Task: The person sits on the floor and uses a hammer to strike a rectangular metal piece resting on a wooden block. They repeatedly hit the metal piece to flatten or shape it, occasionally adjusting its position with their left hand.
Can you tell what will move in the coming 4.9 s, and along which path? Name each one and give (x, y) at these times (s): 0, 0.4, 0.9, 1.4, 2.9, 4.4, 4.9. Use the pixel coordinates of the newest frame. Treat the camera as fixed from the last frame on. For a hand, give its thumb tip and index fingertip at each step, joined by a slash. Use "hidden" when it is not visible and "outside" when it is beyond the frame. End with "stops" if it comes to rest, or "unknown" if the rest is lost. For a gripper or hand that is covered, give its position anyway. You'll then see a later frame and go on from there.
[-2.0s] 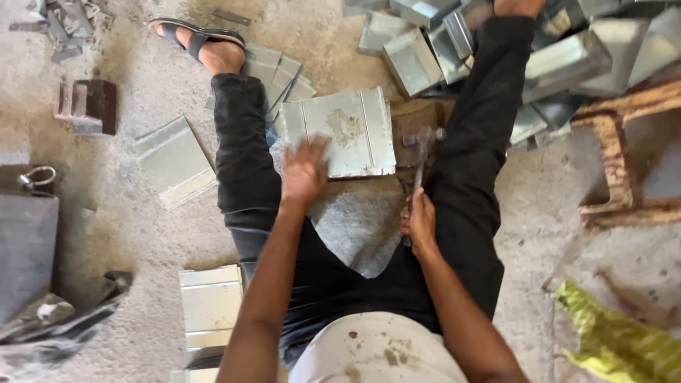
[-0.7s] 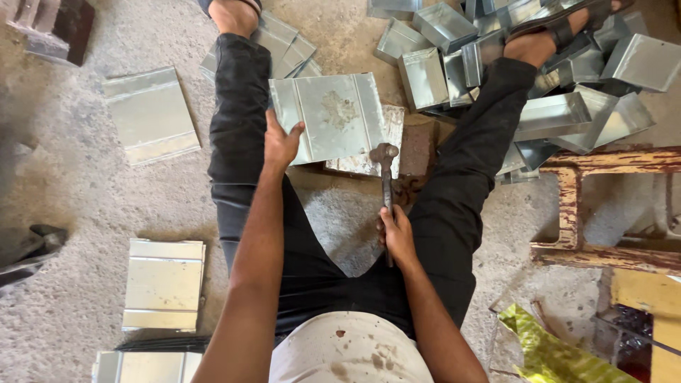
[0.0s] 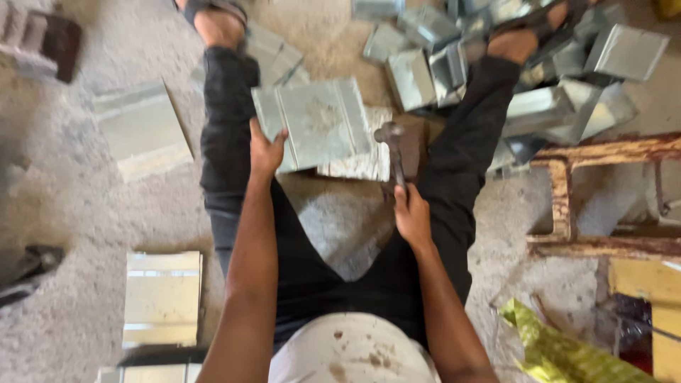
stained ridged metal sheet: (313, 124) (314, 126) (316, 134) (319, 137) (327, 145) (316, 116) (321, 117)
ball-peen hammer: (398, 168) (390, 174) (392, 164) (408, 147) (408, 143) (387, 173) (435, 192)
left hand: (285, 133)/(269, 120) (285, 134)/(269, 125) (289, 137)/(271, 126) (292, 144)/(274, 128) (296, 145)/(271, 129) (294, 126)/(264, 108) (302, 130)/(272, 108)
right hand: (400, 186)/(402, 189) (399, 187)/(399, 190) (394, 181)/(396, 185) (403, 177)/(400, 182) (405, 162)/(404, 165) (390, 204)/(386, 213) (426, 215)/(415, 207)

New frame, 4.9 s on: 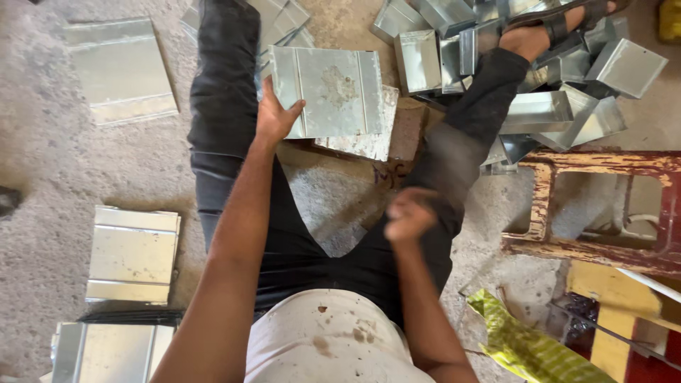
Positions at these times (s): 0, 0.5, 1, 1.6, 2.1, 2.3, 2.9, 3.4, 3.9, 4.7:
stained ridged metal sheet: (325, 93) (322, 96) (320, 99) (321, 98) (322, 101) (324, 99) (325, 113) (325, 108) (325, 110) (329, 117)
ball-peen hammer: (436, 186) (622, 317) (502, 149) (395, 148) (380, 160) (424, 133) (389, 155) (413, 158) (607, 266) (437, 173)
left hand: (303, 103)/(273, 74) (302, 105)/(275, 80) (300, 107)/(272, 82) (300, 107)/(270, 83) (301, 108)/(272, 85) (302, 108)/(272, 84) (301, 114)/(266, 87) (304, 115)/(278, 93) (305, 118)/(275, 93) (305, 125)/(277, 104)
right hand: (425, 208)/(414, 198) (593, 293)/(568, 249) (481, 196)/(457, 197) (409, 186)/(397, 195) (385, 181)/(385, 187) (425, 183)/(412, 193) (395, 185)/(387, 195) (409, 185)/(404, 186) (534, 241)/(508, 205) (418, 198)/(412, 189)

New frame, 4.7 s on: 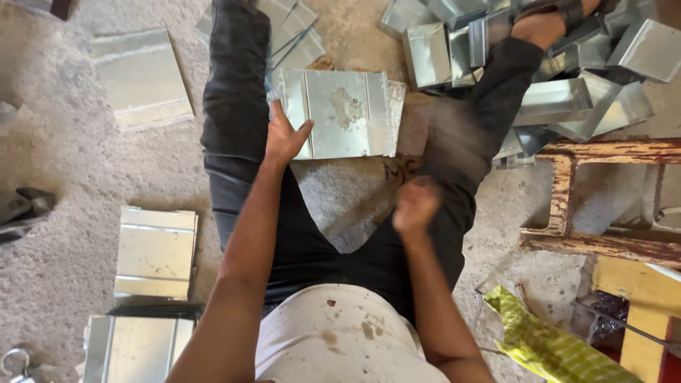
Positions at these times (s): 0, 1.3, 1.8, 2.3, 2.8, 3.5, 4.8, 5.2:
stained ridged metal sheet: (333, 114) (332, 119) (332, 123) (335, 125) (334, 127) (335, 128) (337, 132) (336, 124)
ball-peen hammer: (438, 165) (480, 178) (609, 237) (497, 112) (395, 138) (397, 131) (394, 130) (584, 205)
right hand: (419, 190)/(414, 183) (438, 200)/(430, 179) (538, 231)/(515, 199) (470, 170)/(455, 170) (401, 165)/(398, 174) (402, 162)/(398, 171) (398, 156)/(394, 164) (496, 190)/(491, 164)

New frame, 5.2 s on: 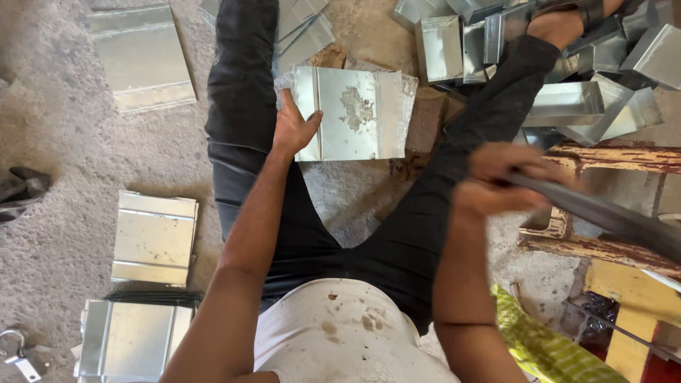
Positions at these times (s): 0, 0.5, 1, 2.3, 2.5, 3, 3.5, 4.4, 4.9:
stained ridged metal sheet: (347, 114) (346, 114) (348, 116) (344, 107) (342, 95) (343, 90) (336, 71) (349, 80) (346, 56)
ball-peen hammer: (606, 215) (594, 140) (426, 91) (412, 121) (427, 123) (415, 135) (426, 160) (435, 165) (462, 163)
left hand: (320, 114)/(293, 95) (319, 117)/(288, 94) (320, 120)/(292, 96) (320, 108)/(287, 85) (321, 97)/(284, 75) (316, 92)/(282, 72) (304, 89)/(278, 83) (337, 87)/(307, 63) (337, 75)/(308, 59)
right hand: (514, 194)/(509, 166) (537, 174)/(512, 155) (433, 145)/(426, 151) (415, 168)/(405, 177) (417, 169)/(411, 170) (408, 177)/(404, 184) (417, 188)/(412, 196) (413, 196)/(411, 202) (433, 184)/(463, 160)

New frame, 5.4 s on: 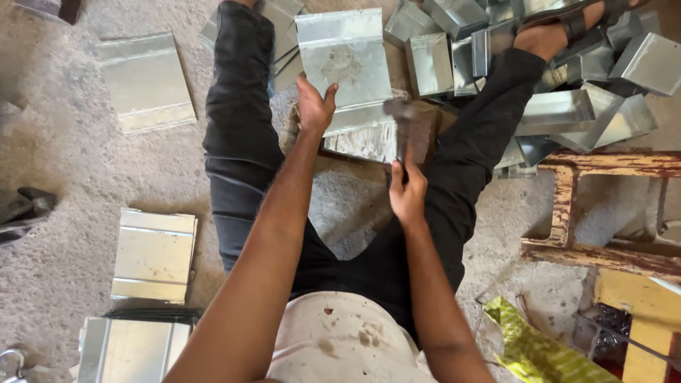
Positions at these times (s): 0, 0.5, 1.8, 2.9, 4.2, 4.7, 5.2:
stained ridged metal sheet: (345, 70) (344, 72) (356, 66) (328, 78) (328, 95) stops
ball-peen hammer: (403, 144) (417, 138) (399, 151) (407, 177) (377, 171) (384, 164) (440, 208)
left hand: (335, 88)/(308, 75) (333, 88)/(308, 76) (331, 82)/(320, 76) (309, 102)/(292, 100) (289, 103)/(277, 93) (300, 101)/(278, 78) (299, 103)/(283, 81)
right hand: (394, 162)/(406, 143) (411, 158)/(422, 139) (388, 171)/(397, 150) (403, 174)/(412, 168) (370, 191)/(374, 193) (391, 190)/(383, 202) (400, 211)/(396, 212)

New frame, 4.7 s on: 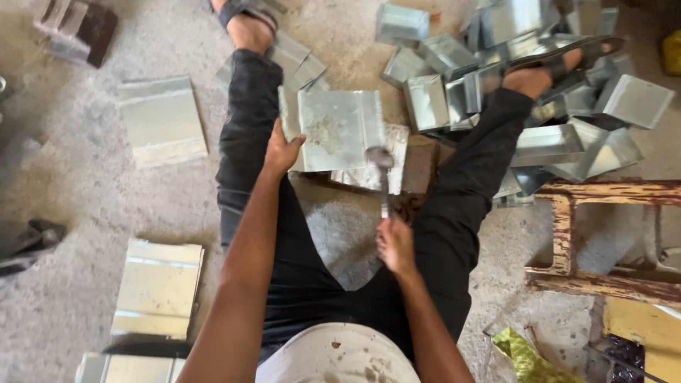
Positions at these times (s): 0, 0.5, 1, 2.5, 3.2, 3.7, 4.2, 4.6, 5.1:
stained ridged metal sheet: (332, 130) (332, 130) (333, 130) (330, 139) (333, 148) (332, 149) (333, 152) (335, 150) (340, 151)
ball-peen hammer: (383, 191) (436, 233) (590, 303) (485, 270) (441, 229) (560, 285) (423, 195) (384, 197) (554, 274)
left hand: (303, 134)/(284, 112) (302, 135)/(288, 116) (303, 137)/(285, 116) (299, 143)/(284, 124) (302, 150)/(288, 131) (301, 152)/(287, 133) (303, 153)/(288, 134) (305, 153)/(284, 133) (308, 155)/(290, 135)
right hand: (390, 216)/(381, 228) (399, 236)/(394, 237) (525, 277)/(484, 253) (425, 241)/(411, 235) (416, 240)/(409, 240) (489, 272)/(463, 251) (428, 231)/(414, 235) (390, 218)/(385, 225) (480, 251)/(459, 230)

